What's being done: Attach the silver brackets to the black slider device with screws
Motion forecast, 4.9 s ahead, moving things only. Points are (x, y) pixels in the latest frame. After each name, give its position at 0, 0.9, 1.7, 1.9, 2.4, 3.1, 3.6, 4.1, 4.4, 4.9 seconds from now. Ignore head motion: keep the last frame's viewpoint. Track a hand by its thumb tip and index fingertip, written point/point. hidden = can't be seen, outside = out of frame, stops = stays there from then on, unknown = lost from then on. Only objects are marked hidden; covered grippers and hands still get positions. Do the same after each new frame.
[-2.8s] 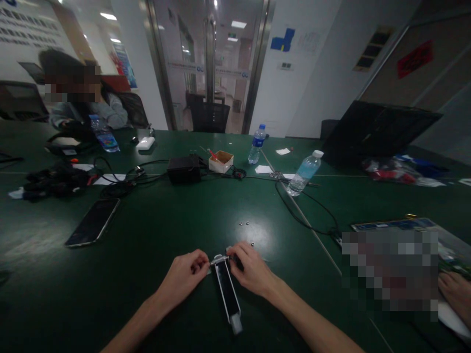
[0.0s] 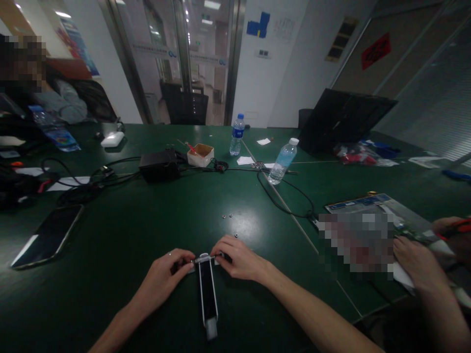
small metal fastener: (223, 216) (230, 218) (226, 234) (221, 248) (217, 253) hidden hidden hidden hidden hidden
right hand: (218, 259)/(212, 259) (228, 227)/(226, 227) (230, 242)/(227, 236) (226, 255)/(221, 250) (227, 260)/(214, 254) (223, 259)/(215, 256) (224, 259)/(215, 256) (220, 260)/(214, 256) (230, 246)/(225, 239) (235, 244)/(232, 244)

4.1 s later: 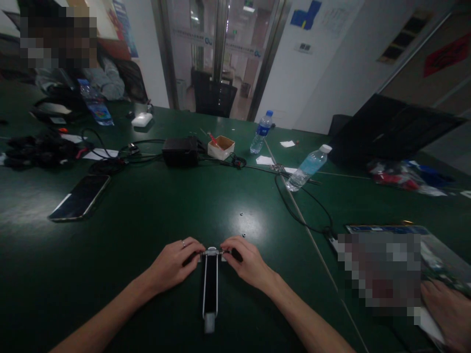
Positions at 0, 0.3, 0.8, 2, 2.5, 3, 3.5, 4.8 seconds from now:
small metal fastener: (244, 235) (242, 238) (238, 242) (226, 252) stops
right hand: (225, 255)/(220, 249) (237, 243)/(233, 235) (242, 242)/(239, 241) (229, 254)/(225, 254) stops

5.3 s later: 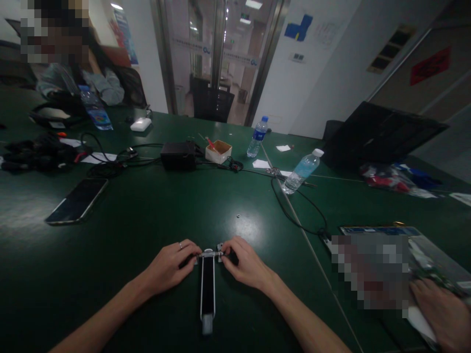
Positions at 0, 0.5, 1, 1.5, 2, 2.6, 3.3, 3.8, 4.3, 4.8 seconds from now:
small metal fastener: (238, 217) (238, 217) (238, 217) (217, 250) (202, 257) (195, 256) stops
right hand: (224, 257)/(221, 254) (223, 256)/(221, 255) (237, 225)/(235, 216) (219, 244)/(215, 248) (204, 258)/(201, 262) (224, 258)/(221, 255) stops

